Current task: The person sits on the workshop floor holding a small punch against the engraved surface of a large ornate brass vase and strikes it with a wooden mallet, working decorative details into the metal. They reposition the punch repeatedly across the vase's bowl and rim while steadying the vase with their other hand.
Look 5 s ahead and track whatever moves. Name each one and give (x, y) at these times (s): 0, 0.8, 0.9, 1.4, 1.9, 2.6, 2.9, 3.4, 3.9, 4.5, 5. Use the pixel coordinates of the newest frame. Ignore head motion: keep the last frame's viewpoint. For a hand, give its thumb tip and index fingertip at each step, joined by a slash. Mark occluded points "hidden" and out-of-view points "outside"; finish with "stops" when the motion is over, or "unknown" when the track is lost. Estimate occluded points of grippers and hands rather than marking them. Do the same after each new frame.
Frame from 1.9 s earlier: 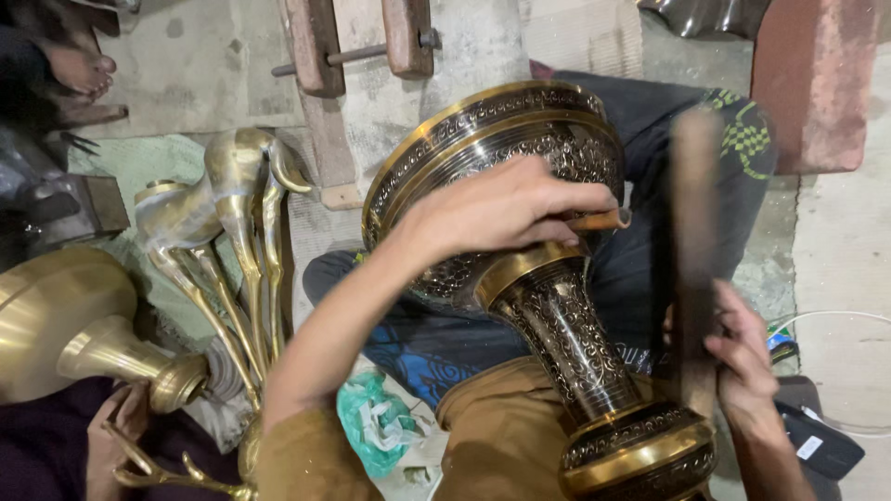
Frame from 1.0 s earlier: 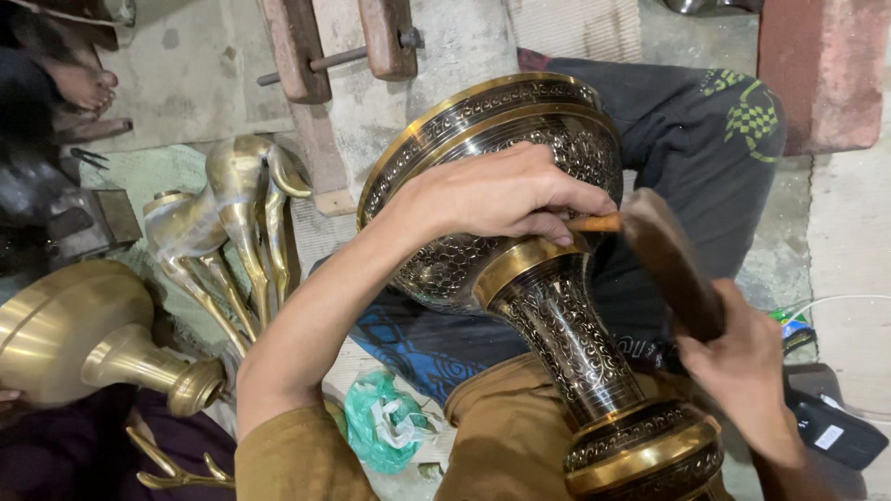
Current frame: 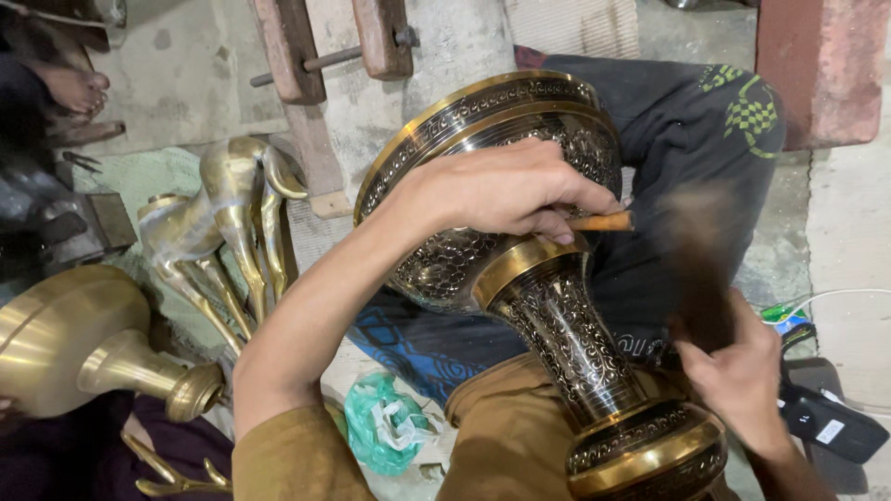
wooden mallet stick: (700, 271) (733, 269) (805, 294) (701, 269) (643, 250) (723, 230) (672, 232) (687, 237) (751, 234) (684, 213) (816, 213)
small orange-handled punch: (596, 221) (594, 207) (591, 206) (586, 217) (582, 203) (585, 208) (584, 210) (591, 208) (593, 205) (584, 185) (584, 193)
left hand: (571, 246)/(613, 218) (571, 237)/(609, 197) (570, 237)/(602, 196) (566, 238)/(607, 205) (566, 228)/(584, 193) (567, 233)/(597, 197) (568, 235)/(587, 201) (568, 235)/(601, 199) (572, 230)/(607, 196) (570, 214)/(604, 170) (563, 217)/(594, 179)
right hand: (679, 330)/(700, 299) (695, 330)/(719, 303) (694, 322)/(714, 318) (681, 315)/(715, 295) (662, 313)/(681, 249) (703, 281)/(730, 241) (708, 283)/(721, 238) (700, 305)/(722, 249) (704, 278)/(745, 246) (709, 295)/(730, 227) (740, 252)/(747, 229)

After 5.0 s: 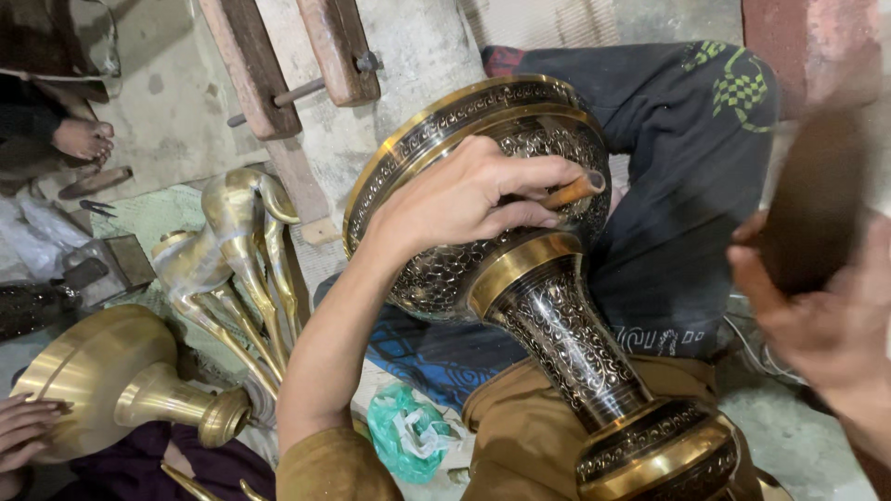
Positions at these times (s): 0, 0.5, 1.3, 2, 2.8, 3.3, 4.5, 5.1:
wooden mallet stick: (819, 188) (652, 205) (691, 214) (795, 160) (715, 182) (708, 193) (812, 113) (673, 156)
small orange-handled punch: (571, 192) (561, 185) (557, 193) (570, 185) (571, 177) (563, 171) (530, 159) (500, 179)
left hand: (553, 219)/(579, 177) (549, 216)/(568, 168) (550, 219)/(554, 183) (554, 218)/(577, 178) (553, 207)/(588, 167) (553, 207)/(571, 153) (531, 192)/(534, 139) (518, 202)/(502, 157)
right hand: (744, 234)/(745, 212) (712, 263)/(698, 199) (755, 267)/(737, 202) (750, 259)/(778, 204) (758, 264)/(746, 209) (782, 276)/(763, 215) (783, 225)/(749, 131) (771, 193)/(720, 118)

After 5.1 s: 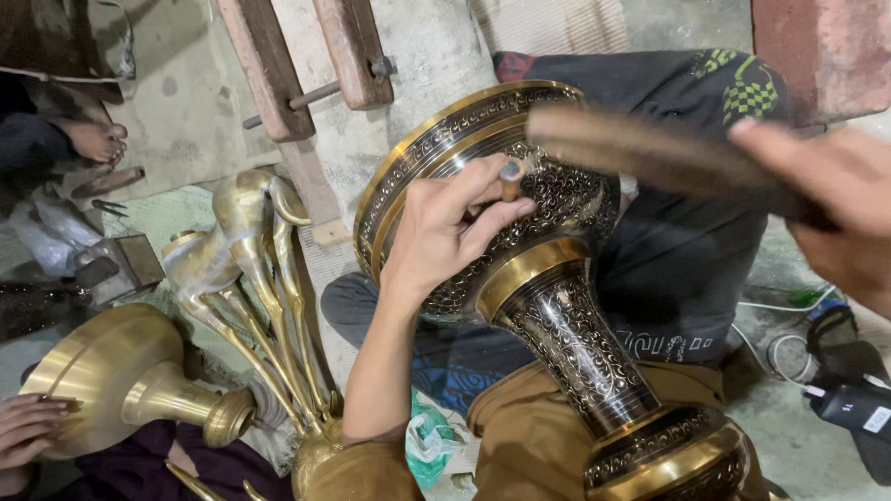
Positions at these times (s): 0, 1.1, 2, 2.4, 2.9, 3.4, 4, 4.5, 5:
wooden mallet stick: (682, 163) (689, 136) (695, 133) (680, 142) (667, 141) (663, 180) (653, 179) (600, 220) (620, 204)
small orange-handled punch: (510, 184) (513, 180) (515, 177) (497, 166) (502, 175) (520, 209) (483, 231) hidden hidden
left hand: (528, 207)/(513, 162) (524, 205)/(514, 164) (524, 203)/(524, 154) (516, 189)/(499, 145) (520, 192)/(498, 171) (527, 232)/(524, 197) (515, 228)/(492, 226) (493, 238)/(489, 226) (498, 233)/(487, 229)
right hand: (781, 201)/(730, 126) (793, 184)/(734, 129) (799, 178)/(727, 123) (806, 174)/(737, 107) (811, 166)/(735, 101) (801, 228)/(725, 151) (777, 222)/(732, 153) (765, 198)/(691, 152) (761, 198)/(691, 146)

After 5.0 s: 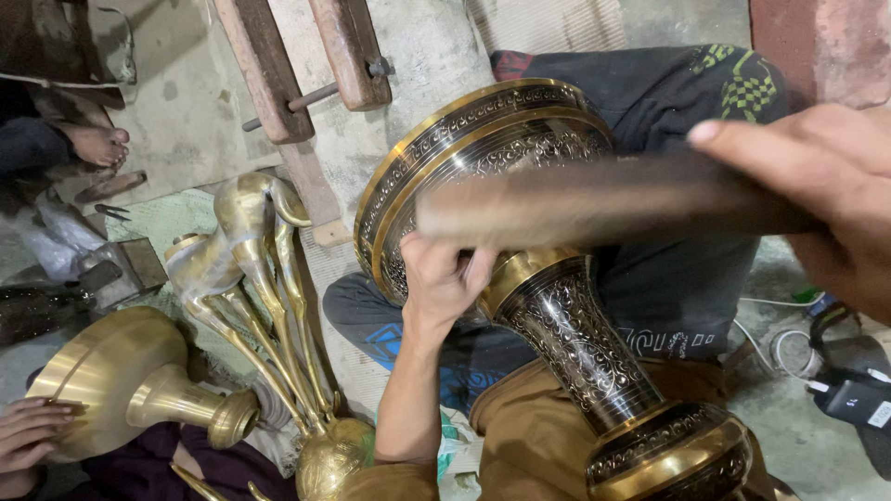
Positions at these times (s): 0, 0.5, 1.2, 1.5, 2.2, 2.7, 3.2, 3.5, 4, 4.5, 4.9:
wooden mallet stick: (620, 200) (632, 202) (654, 178) (633, 204) (648, 180) (664, 173) (711, 191) (698, 213) (708, 230) (694, 235) (695, 235)
small orange-handled punch: hidden hidden (496, 224) (490, 222) (474, 216) (463, 213) (536, 218) (540, 216) stops
left hand: (498, 231)/(487, 228) (500, 236)/(495, 217) (508, 231)/(498, 221) (500, 235)/(500, 210) (495, 229)/(476, 232) (496, 216)/(480, 200) (527, 239)/(546, 206) (528, 239)/(545, 203) (534, 241)/(552, 211) (536, 241)/(554, 212) (537, 239)/(560, 207)
right hand: (761, 192)/(690, 142) (780, 181)/(702, 132) (794, 186)/(734, 126) (804, 189)/(726, 139) (785, 178)/(718, 130) (824, 189)/(742, 126) (753, 253)/(762, 177) (766, 283)/(764, 206) (783, 278)/(766, 201) (787, 291)/(747, 214) (792, 288)/(758, 223)

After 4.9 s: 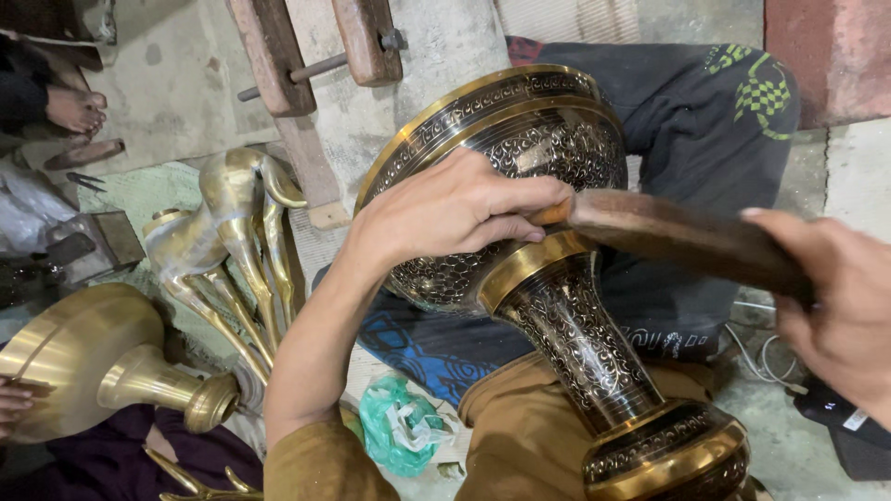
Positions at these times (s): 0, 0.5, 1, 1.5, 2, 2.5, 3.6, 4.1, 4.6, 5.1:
wooden mallet stick: (693, 237) (795, 213) (705, 230) (861, 264) (703, 204) (648, 170) (614, 188) (598, 162) (611, 165) (630, 176)
small orange-handled punch: (551, 213) (559, 206) (553, 203) (554, 190) (518, 167) (467, 202) (452, 231) hidden hidden hidden
left hand: (542, 233)/(568, 201) (546, 231)/(577, 196) (542, 228)/(576, 189) (537, 222)/(565, 182) (526, 201)/(524, 158) (497, 208)/(475, 185) (482, 214)/(471, 204) (482, 206)/(471, 205) (486, 210)/(476, 212) (492, 209)/(481, 206)
right hand: (783, 293)/(757, 228) (779, 273)/(795, 220) (800, 275)/(776, 214) (802, 271)/(815, 263) (773, 255)/(756, 179) (795, 184)/(720, 120) (750, 172)/(674, 131) (765, 167)/(697, 100) (783, 149)/(688, 98) (781, 158)/(688, 118)

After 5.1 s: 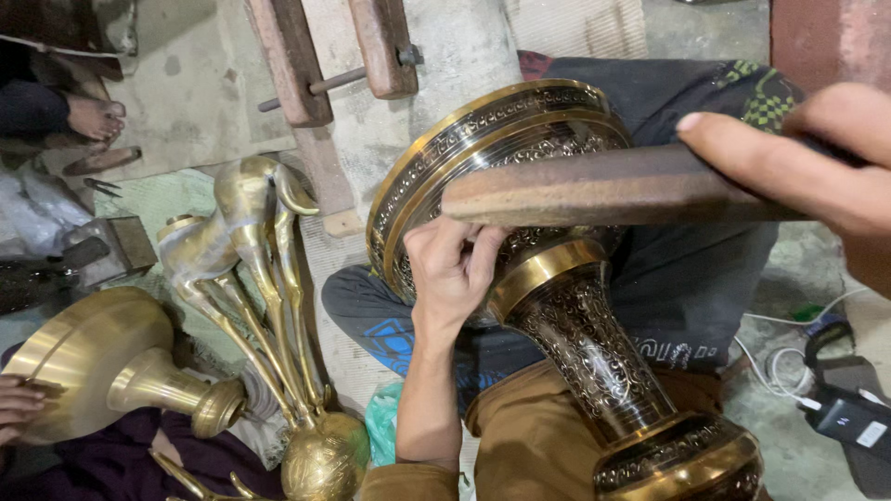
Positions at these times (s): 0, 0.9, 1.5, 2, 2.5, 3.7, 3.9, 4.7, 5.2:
wooden mallet stick: (640, 188) (674, 187) (708, 188) (758, 174) (719, 201) (680, 140) (670, 134) (661, 131) (669, 108)
small orange-handled punch: hidden (554, 175) (556, 175) (562, 177) (557, 179) (487, 163) (490, 175) (493, 177) (491, 161)
left hand: (502, 219)/(492, 215) (551, 206)/(572, 153) (545, 209)/(566, 155) (551, 212)/(573, 162) (552, 208)/(574, 167) (518, 182)/(490, 143) (515, 185)/(487, 178) (520, 184)/(497, 166) (515, 187)/(494, 150)
right hand: (792, 171)/(698, 131) (747, 253)/(720, 166) (799, 258)/(787, 175) (799, 262)/(806, 170) (796, 240)/(779, 177) (760, 167)/(737, 91) (783, 139)/(742, 79) (798, 127)/(728, 76) (798, 116)/(738, 53)

